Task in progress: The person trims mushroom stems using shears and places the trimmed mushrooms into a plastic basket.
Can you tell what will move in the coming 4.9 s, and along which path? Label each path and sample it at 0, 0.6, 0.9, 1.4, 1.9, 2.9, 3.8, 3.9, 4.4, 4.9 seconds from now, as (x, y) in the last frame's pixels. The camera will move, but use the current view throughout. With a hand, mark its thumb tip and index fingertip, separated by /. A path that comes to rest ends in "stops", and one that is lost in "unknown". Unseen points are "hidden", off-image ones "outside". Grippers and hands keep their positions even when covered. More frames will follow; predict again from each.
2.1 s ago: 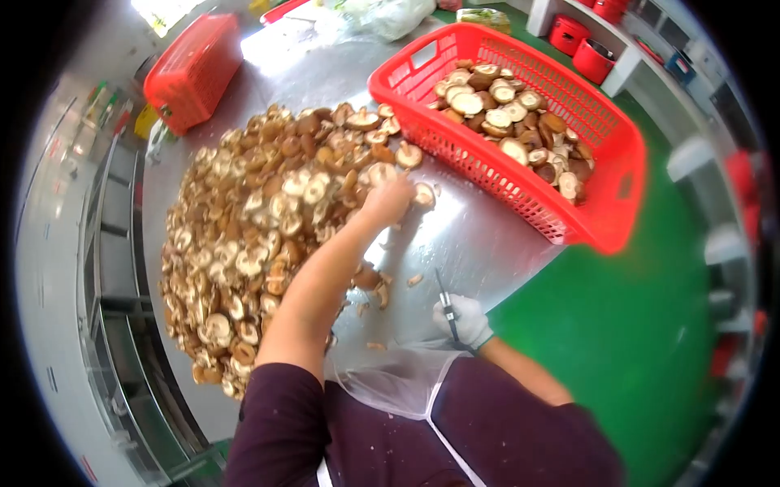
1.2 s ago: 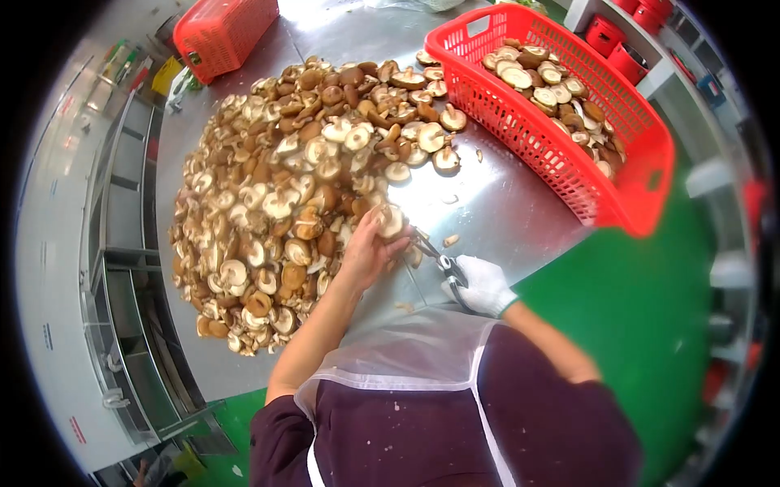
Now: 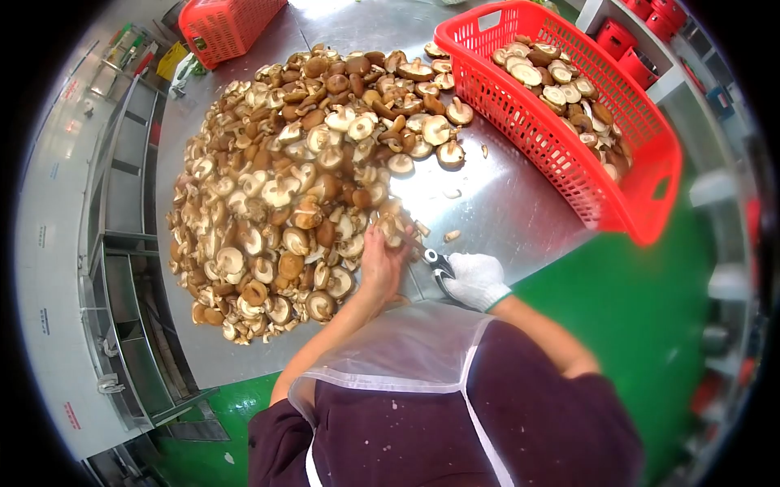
black-handled shears: (431, 257) (432, 258) (441, 262) (487, 256) (484, 264) (486, 254) (428, 241) (426, 242) (416, 253) (425, 270)
shiitake mushroom: (392, 228) (396, 235) (387, 235) (566, 70) hidden hidden hidden hidden hidden hidden
shiitake mushroom: (451, 155) (451, 155) (451, 155) (451, 155) (461, 147) (401, 188) (385, 213) (386, 212) (380, 224) (386, 246)
left hand: (374, 227)/(385, 214) (381, 233)/(394, 220) (376, 231)/(387, 224) (489, 100)/(480, 114) (467, 159)/(453, 143) (397, 220)/(405, 171) (361, 199)/(388, 191) (357, 200)/(385, 189) (352, 213)/(380, 204) (383, 240)/(390, 229)
right hand: (442, 272)/(455, 274) (446, 273)/(460, 271) (447, 279)/(462, 278) (474, 263)/(482, 265) (474, 267)/(481, 265) (472, 263)/(479, 264) (440, 261)/(452, 253) (439, 262)/(452, 255) (428, 273)/(444, 274) (435, 283)/(450, 286)

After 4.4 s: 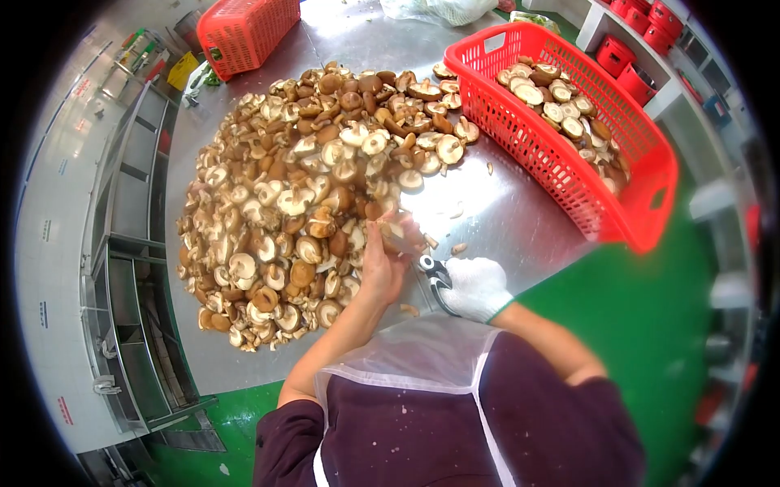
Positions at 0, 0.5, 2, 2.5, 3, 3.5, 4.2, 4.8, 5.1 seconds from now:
black-handled shears: (427, 262) (434, 278) (437, 244) (426, 241) (417, 239) (464, 225) (503, 237) (502, 256) (501, 257)
shiitake mushroom: (394, 233) (399, 254) (383, 256) (399, 261) (403, 267) (389, 255) (387, 266) (441, 185) (622, 104)
left hand: (368, 222)/(393, 215) (395, 249)/(402, 239) (385, 265)/(388, 241) (395, 253)/(399, 241) (404, 260)/(404, 249) (386, 253)/(385, 233) (373, 228)/(394, 243) (441, 146)/(458, 161) (551, 61)/(555, 82)
right hand: (438, 280)/(453, 281) (444, 291)/(458, 294) (433, 265)/(441, 254) (410, 260)/(419, 241) (422, 251)/(422, 234) (445, 243)/(449, 233) (480, 259)/(483, 253) (488, 265)/(490, 258) (486, 266)/(489, 259)

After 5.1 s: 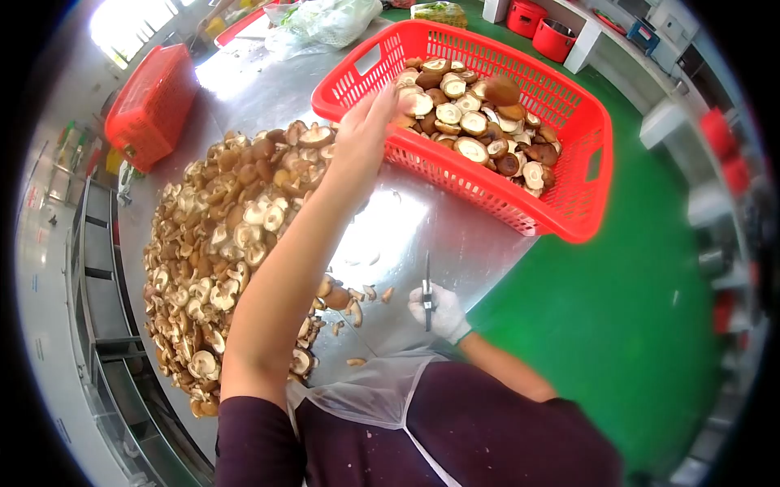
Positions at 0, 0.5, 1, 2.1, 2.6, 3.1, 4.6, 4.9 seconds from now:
black-handled shears: (427, 292) (422, 294) (415, 301) (359, 323) (365, 324) (355, 331) (375, 322) (358, 322)
shiitake mushroom: (348, 194) (348, 194) (363, 190) (308, 315) (310, 314) (316, 316) hidden hidden
shiitake mushroom: (313, 290) (313, 290) (313, 290) (313, 290) (313, 290) (313, 290) (315, 289) (307, 308)
left hand: (384, 84)/(407, 100) (344, 290)/(351, 262) (359, 199)/(358, 188) (311, 324)/(297, 304) (307, 324)/(301, 300) (314, 329)/(309, 306) (316, 293)/(314, 276) (308, 316)/(305, 296)
right hand: (413, 306)/(415, 298) (403, 305)/(404, 296) (402, 310)/(405, 304) (373, 340)/(382, 325) (380, 337)/(393, 323) (371, 344)/(385, 335) (377, 345)/(376, 316) (371, 339)/(368, 313)

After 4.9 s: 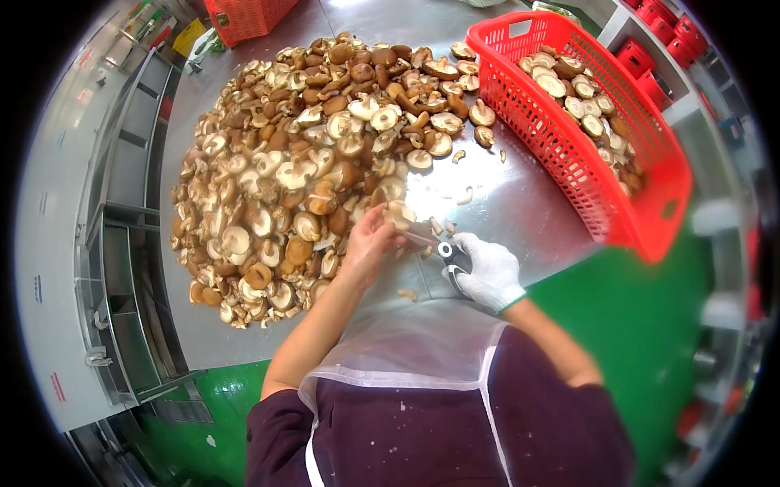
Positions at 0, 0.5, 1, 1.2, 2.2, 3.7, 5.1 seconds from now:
black-handled shears: (445, 250) (446, 249) (445, 260) (480, 257) (470, 255) (451, 259) (464, 255)
shiitake mushroom: (399, 215) (408, 225) (412, 237) (402, 233) hidden hidden hidden
left hand: (393, 225)/(392, 205) (400, 235)/(396, 208) (403, 238)/(408, 222) (401, 227)/(407, 215) (406, 232)/(401, 221) (408, 249)/(412, 213) (380, 167)/(376, 166)
right hand: (452, 271)/(458, 245) (459, 267)/(464, 246) (455, 275)/(460, 263) (471, 273)/(477, 254) (467, 279)/(474, 252) (464, 276)/(466, 254) (473, 273)/(485, 258)

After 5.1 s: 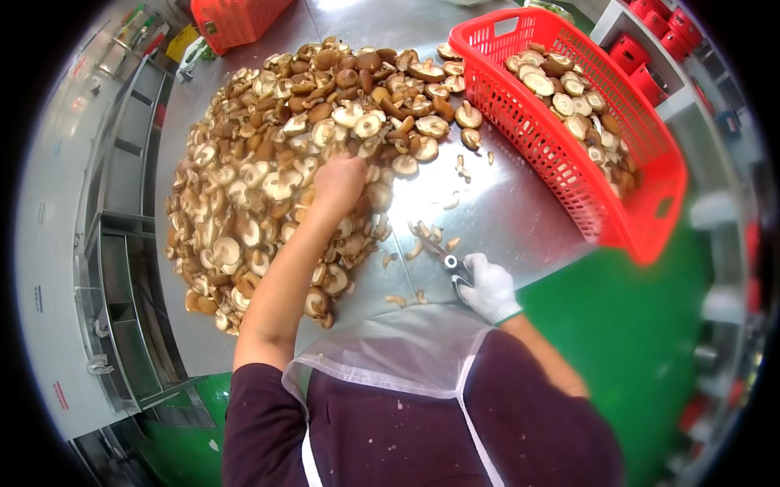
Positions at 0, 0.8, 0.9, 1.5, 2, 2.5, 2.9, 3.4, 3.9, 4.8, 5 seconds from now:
black-handled shears: (450, 261) (424, 213) (430, 216) (424, 252) (422, 260) (439, 279) (453, 277) (454, 259) (433, 264) (433, 260) (440, 262)
shiitake mushroom: (378, 196) (389, 189) (394, 194) (392, 233) (385, 240) (580, 94) hidden hidden hidden hidden hidden
shiitake mushroom: (405, 166) (405, 166) (405, 166) (405, 166) (405, 166) (403, 159) (402, 154) (404, 189) (375, 234) (370, 249) (392, 196)
left hand: (363, 174)/(360, 174) (364, 229)/(368, 223) (364, 223)/(376, 219) (362, 218)/(394, 215) (370, 225)/(386, 222) (547, 87)/(527, 72) (408, 167)/(404, 165) (410, 191)/(405, 179) (371, 244)/(371, 216) (368, 249)/(369, 228) (393, 186)/(396, 174)
right hand: (459, 279)/(472, 263) (430, 226)/(440, 210) (435, 233)/(446, 215) (441, 269)/(440, 249) (431, 275)/(437, 258) (442, 292)/(460, 294) (453, 293)/(465, 301) (453, 283)/(468, 283) (442, 283)/(457, 275) (440, 279)/(455, 282) (449, 282)/(465, 282)

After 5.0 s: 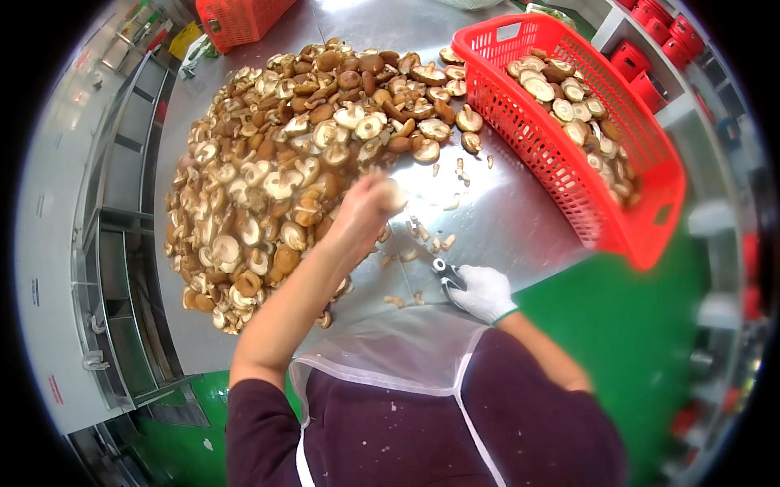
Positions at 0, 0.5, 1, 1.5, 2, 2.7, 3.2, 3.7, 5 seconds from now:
black-handled shears: (439, 264) (456, 264) (448, 259) (427, 261) (430, 260) (444, 270) (462, 271) (473, 268) (429, 267)
small shiitake mushroom: hidden hidden (397, 204) (378, 225) (383, 237) (381, 234) hidden hidden hidden
shiitake mushroom: hidden hidden hidden hidden hidden hidden hidden (428, 148) (392, 241)
left hand: (394, 187)/(397, 176) (399, 183)/(394, 181) (399, 207)/(395, 205) (377, 232)/(385, 234) (384, 243)/(394, 249) (381, 232)/(388, 240) (446, 142)/(442, 149) (427, 145)/(427, 150) (387, 249)/(396, 240)
right hand: (447, 284)/(463, 285) (461, 285)/(473, 284) (454, 279)/(454, 260) (436, 280)/(435, 259) (447, 279)/(445, 257) (443, 290)/(448, 271) (455, 293)/(459, 275) (470, 281)/(469, 298) (441, 286)/(458, 283)

